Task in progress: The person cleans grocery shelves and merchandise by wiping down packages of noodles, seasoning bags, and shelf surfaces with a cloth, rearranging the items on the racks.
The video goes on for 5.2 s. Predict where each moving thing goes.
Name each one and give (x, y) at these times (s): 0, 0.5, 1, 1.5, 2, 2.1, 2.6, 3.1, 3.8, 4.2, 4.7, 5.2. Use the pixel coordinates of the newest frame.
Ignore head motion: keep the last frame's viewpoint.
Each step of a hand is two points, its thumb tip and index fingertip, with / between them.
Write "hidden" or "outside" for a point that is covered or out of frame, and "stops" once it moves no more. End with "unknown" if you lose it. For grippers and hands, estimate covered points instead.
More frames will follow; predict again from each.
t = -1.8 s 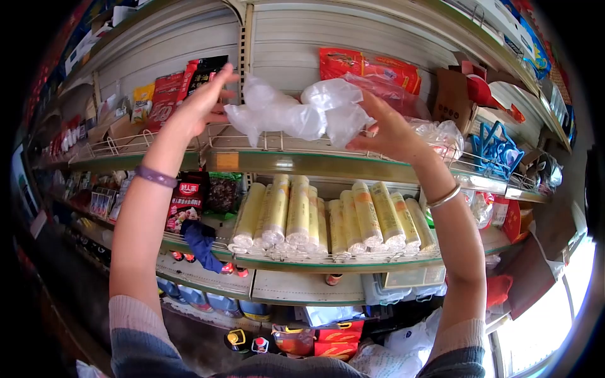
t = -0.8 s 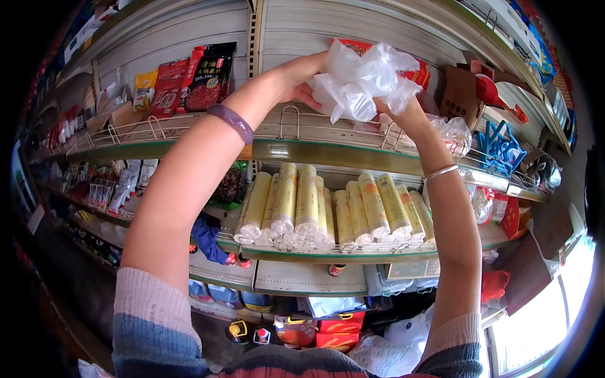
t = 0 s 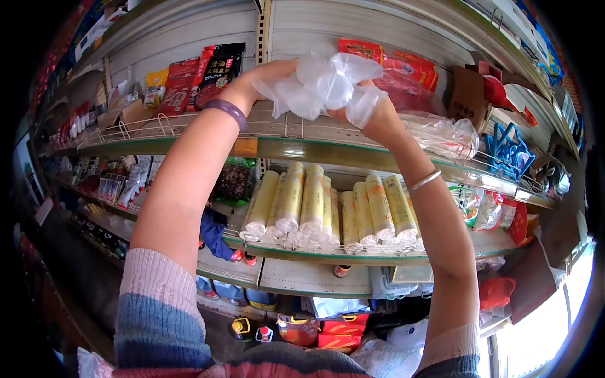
bundle of white plastic cup sleeves: (323, 87) (335, 96) stops
black and red hotpot seasoning packet: (217, 74) (217, 74) (217, 74) (217, 74) (217, 74) (217, 74) (217, 74) (205, 78) (181, 73) (129, 200) (129, 218) (116, 187)
left hand: (310, 65)/(321, 76) (288, 60)/(286, 78) (180, 140)/(183, 132) (168, 219)/(169, 213) (172, 220)/(174, 214) (170, 216)/(171, 211) (134, 137)/(133, 129) (187, 94)/(186, 88) (122, 85)/(128, 68) (125, 237)/(120, 223) (122, 245)/(126, 239) (110, 202)/(109, 196)
right hand: (334, 108)/(343, 91) (369, 133)/(365, 96) (350, 207)/(344, 193) (199, 242)/(195, 220) (201, 239)/(197, 221) (197, 235)/(195, 220) (163, 121)/(160, 111) (218, 84)/(231, 86) (164, 63)/(172, 54) (150, 229)/(146, 205) (156, 232)/(159, 222) (137, 202)/(142, 196)

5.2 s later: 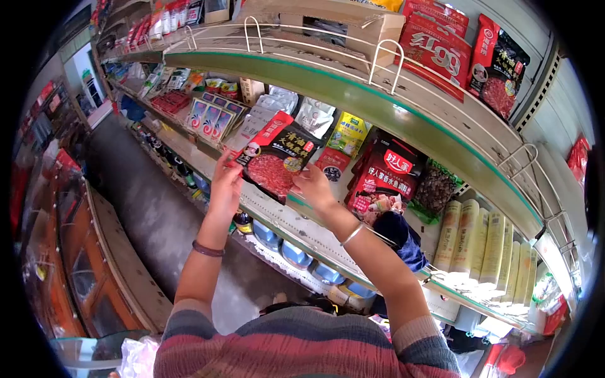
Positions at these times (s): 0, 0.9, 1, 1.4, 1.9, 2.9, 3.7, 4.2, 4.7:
black and red hotpot seasoning packet: (276, 156) (292, 161) stops
black and red hotpot seasoning packet: (497, 68) (497, 68) (497, 68) (497, 68) (506, 73) (514, 74) (451, 224) (331, 238) (354, 243)
dark blue cloth: (401, 238) (401, 238) (401, 238) (401, 238) (401, 238) (401, 238) (401, 238) (401, 238) (431, 253)
left hand: (238, 166)/(230, 150) (252, 149)/(230, 129) (270, 148)/(251, 118) (528, 68)/(519, 23) (517, 91)/(495, 59) (517, 64)/(498, 44) (370, 264)/(360, 182) (320, 253)/(320, 235) (340, 264)/(340, 231)
right hand: (293, 177)/(298, 165) (332, 207)/(325, 183) (402, 213)/(401, 189) (548, 89)/(544, 83) (518, 109)/(525, 107) (529, 95)/(529, 98) (458, 318)/(493, 286) (394, 260)/(407, 231) (465, 260)/(469, 244)

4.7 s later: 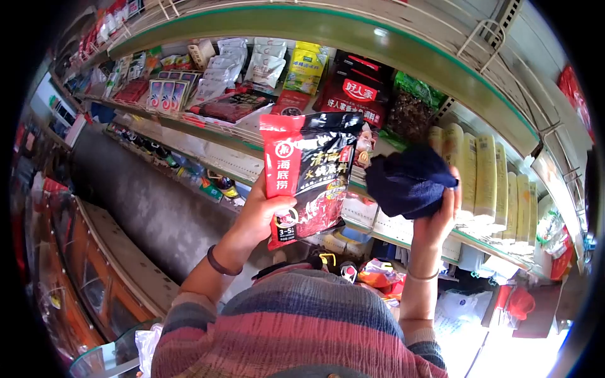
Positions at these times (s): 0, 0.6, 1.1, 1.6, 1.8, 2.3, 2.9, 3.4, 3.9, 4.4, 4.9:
black and red hotpot seasoning packet: (308, 178) (345, 200) (352, 192) (341, 189) (331, 191) (327, 158) (329, 113) (299, 141) (290, 125) (285, 131) (290, 131)
dark blue cloth: (408, 181) (430, 207) (430, 225) (471, 207) (422, 184) (424, 166) (344, 156) (425, 180) (338, 204) (378, 189) (357, 222)
left hand: (294, 202)/(290, 167) (330, 223)/(336, 177) (328, 219)/(336, 174) (321, 210)/(322, 162) (328, 215)/(332, 168) (302, 158)/(317, 145) (281, 136)/(315, 134) (250, 120)/(270, 109) (235, 118)/(264, 105) (236, 125)/(262, 110) (239, 118)/(265, 106)
right hand: (448, 186)/(450, 166) (422, 166)/(431, 145) (421, 172)/(418, 151) (418, 187)/(427, 159) (383, 184)/(386, 149) (385, 211)/(402, 169) (312, 209)/(314, 164) (406, 169)/(412, 146) (332, 230)/(321, 210) (360, 199)/(369, 167) (364, 208)/(365, 181)

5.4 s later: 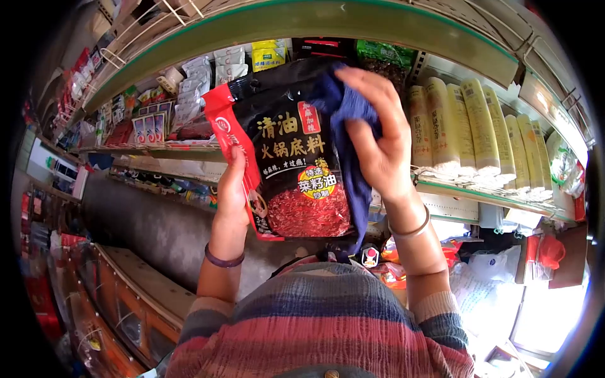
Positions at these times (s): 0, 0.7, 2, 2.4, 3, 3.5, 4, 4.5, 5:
black and red hotpot seasoning packet: (288, 156) (283, 135) (268, 172) (270, 169) (271, 165) (288, 198) (304, 175) (307, 119) (290, 183)
dark blue cloth: (350, 132) (333, 158) (357, 152) (357, 147) (354, 146) (359, 168) (350, 152) (296, 153) (325, 140)
left hand: (233, 148)/(264, 136) (267, 177)/(250, 135) (219, 181)/(261, 151) (218, 182)/(261, 153) (221, 178)/(266, 150) (262, 191)/(311, 175) (302, 189)/(294, 157) (292, 175)/(291, 142) (286, 175)/(286, 154)
right hand: (359, 121)/(344, 78) (311, 176)/(336, 121) (375, 148)/(360, 118) (380, 142)/(372, 108) (381, 143)/(373, 106) (316, 143)/(316, 131) (330, 132)/(331, 122) (305, 203)/(280, 180) (338, 162)/(314, 146)

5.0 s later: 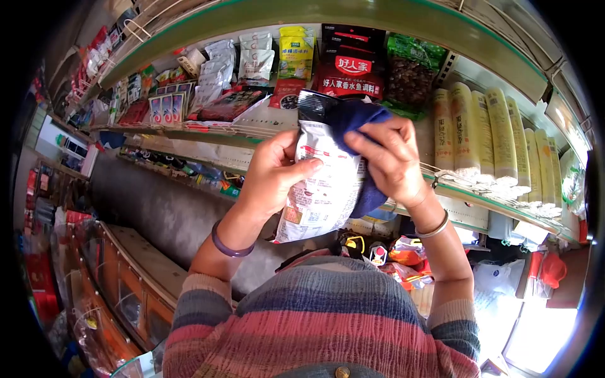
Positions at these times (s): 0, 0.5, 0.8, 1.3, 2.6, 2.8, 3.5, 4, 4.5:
black and red hotpot seasoning packet: (323, 172) (315, 140) (281, 126) (276, 103) (263, 143) (274, 144) (371, 146) (325, 136) (317, 157)
dark blue cloth: (361, 132) (409, 99) (394, 144) (318, 175) (346, 189) (359, 204) (380, 243) (402, 221) (351, 145)
left hand: (320, 164)/(321, 142) (294, 157)/(290, 122) (231, 124)/(234, 104) (231, 109)/(244, 95) (216, 144)/(235, 129) (226, 139)/(244, 125) (322, 160)/(318, 133) (288, 132)/(311, 122) (286, 143)/(314, 135)
right hand: (370, 156)/(351, 137) (397, 143)/(389, 106) (415, 138)/(421, 105) (311, 220)/(291, 216) (355, 213)/(342, 192) (347, 220)/(360, 183) (411, 201)/(392, 191) (427, 189)/(416, 188) (364, 162)/(345, 139)

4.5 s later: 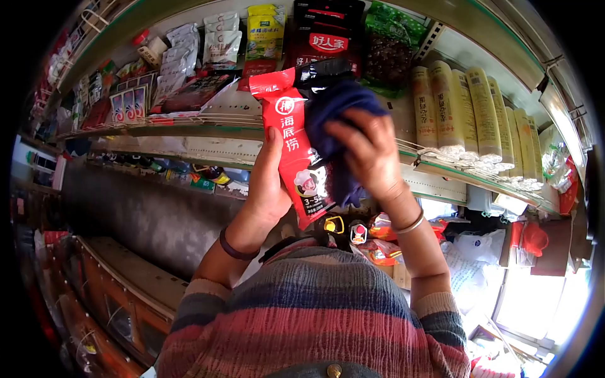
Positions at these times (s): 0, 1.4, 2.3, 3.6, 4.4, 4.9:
black and red hotpot seasoning packet: (301, 142) (241, 114) hidden hidden hidden hidden
dark blue cloth: (340, 128) (367, 122) (523, 228) hidden outside outside
left hand: (266, 129)/(295, 117) (177, 126)/(208, 102) unknown
right hand: (353, 145)/(334, 121) (364, 124)/(377, 94) unknown

